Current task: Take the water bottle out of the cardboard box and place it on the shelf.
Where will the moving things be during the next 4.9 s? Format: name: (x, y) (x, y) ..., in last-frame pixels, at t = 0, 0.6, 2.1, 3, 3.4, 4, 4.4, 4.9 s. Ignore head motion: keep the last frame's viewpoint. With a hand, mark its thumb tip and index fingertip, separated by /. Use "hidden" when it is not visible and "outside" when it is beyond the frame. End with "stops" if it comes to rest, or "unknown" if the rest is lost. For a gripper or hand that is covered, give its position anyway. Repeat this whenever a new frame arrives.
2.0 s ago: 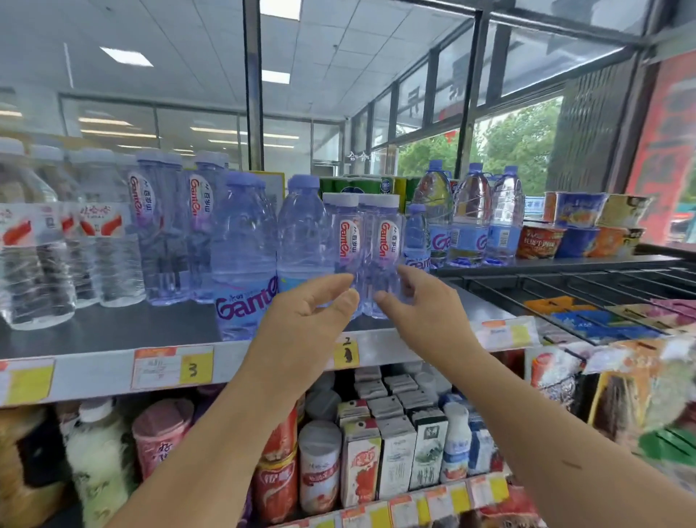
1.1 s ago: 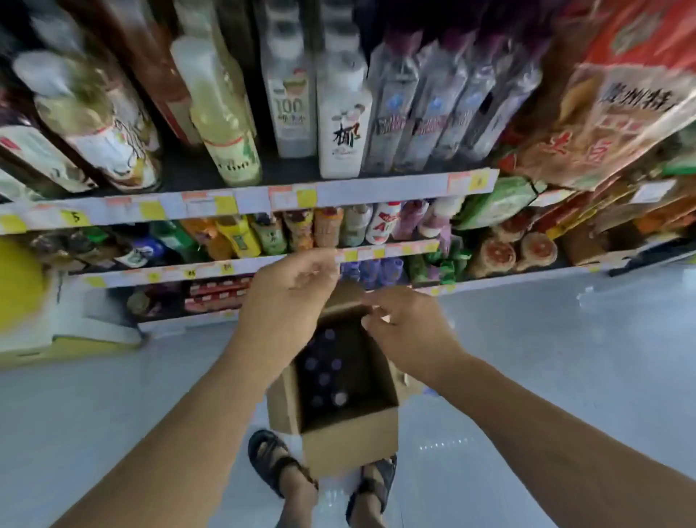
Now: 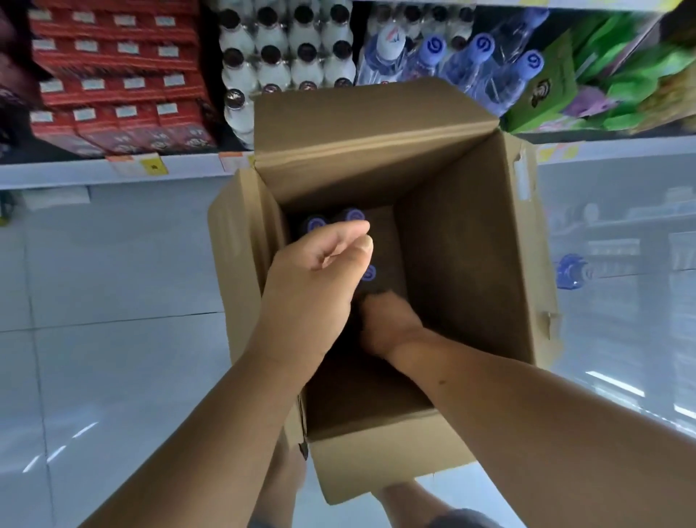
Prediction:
small purple-capped water bottle: hidden hidden hidden hidden hidden hidden (459, 261) (494, 241)

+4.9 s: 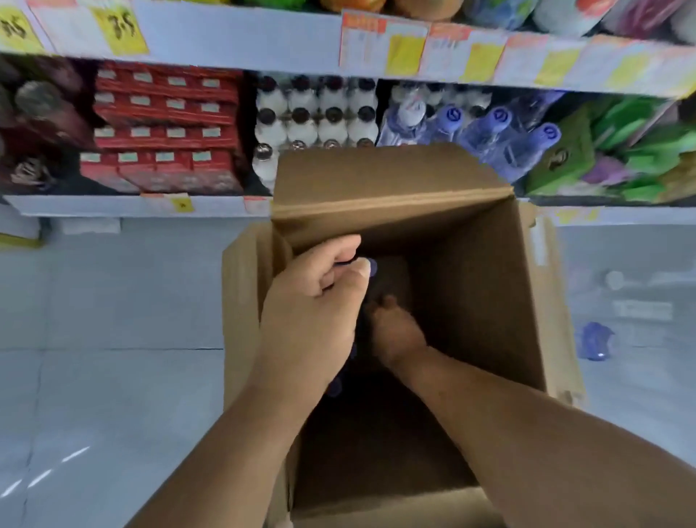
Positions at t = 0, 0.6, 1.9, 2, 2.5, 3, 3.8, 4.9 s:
small purple-capped water bottle: (504, 352) (593, 340) hidden hidden hidden hidden hidden hidden
right hand: (373, 326)/(364, 305) (695, 389)/(617, 289) unknown

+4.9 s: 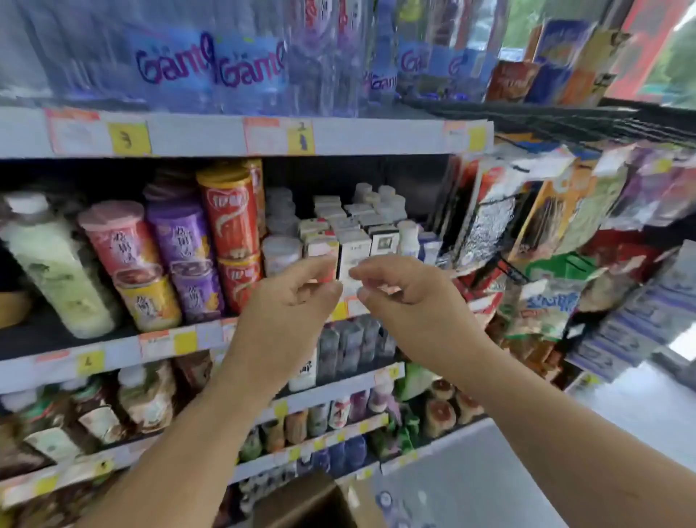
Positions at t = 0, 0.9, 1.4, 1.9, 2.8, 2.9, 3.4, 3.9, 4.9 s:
small purple-capped water bottle: hidden outside outside outside (290, 284) (283, 242) (405, 28) (426, 42) (392, 54)
left hand: (335, 279)/(341, 252) outside outside outside/(294, 526) (310, 277)/(312, 213) (310, 231)/(307, 167) outside outside (434, 21)/(417, 31)
right hand: (362, 286)/(347, 270) outside outside outside (278, 183)/(283, 180) (259, 115)/(271, 108) (377, 100)/(388, 26) (412, 72)/(437, 49) (387, 80)/(418, 48)

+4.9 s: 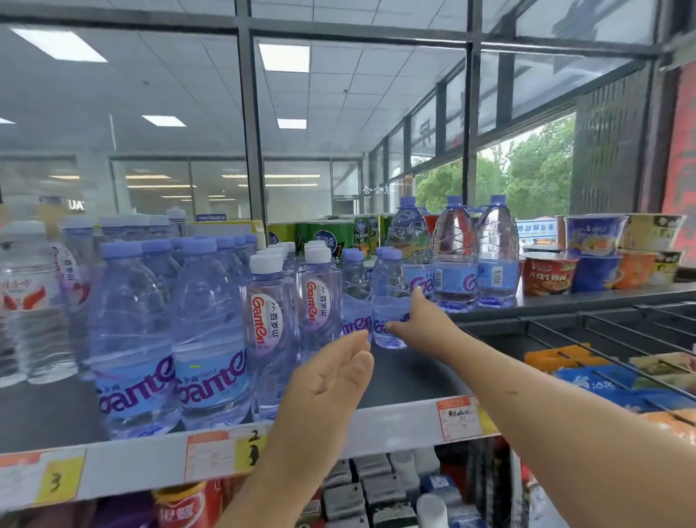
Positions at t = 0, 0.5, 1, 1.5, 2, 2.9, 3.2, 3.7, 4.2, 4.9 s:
small purple-capped water bottle: hidden hidden hidden hidden hidden outside outside outside (393, 322) (360, 310)
left hand: (371, 357)/(374, 335) outside outside outside outside outside unknown
right hand: (386, 323)/(418, 286) outside/(313, 511) outside outside outside outside outside outside (375, 364)/(405, 306) (345, 342)/(373, 300)

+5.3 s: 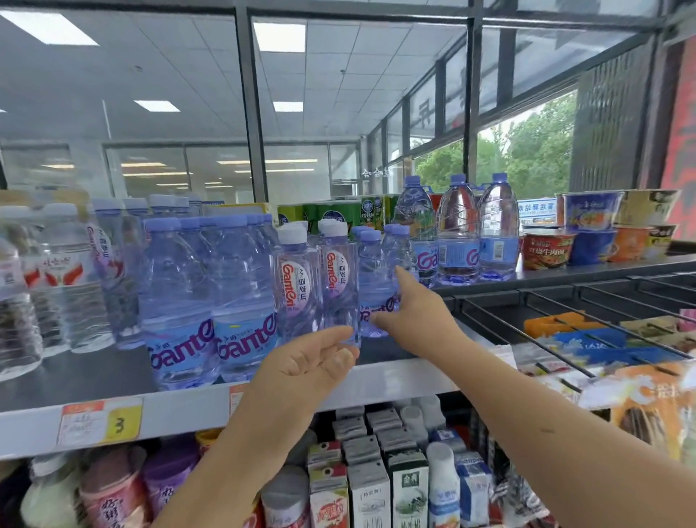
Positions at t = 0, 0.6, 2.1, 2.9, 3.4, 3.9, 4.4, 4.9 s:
small purple-capped water bottle: hidden hidden hidden outside outside (307, 490) (438, 283) (417, 284)
left hand: (358, 356)/(359, 330) outside outside outside outside (290, 514)/(329, 434) (382, 337)/(372, 290) (374, 331)/(379, 305)
right hand: (371, 315)/(397, 265) outside outside outside outside outside/(299, 485) (420, 320)/(445, 278) (399, 305)/(430, 281)

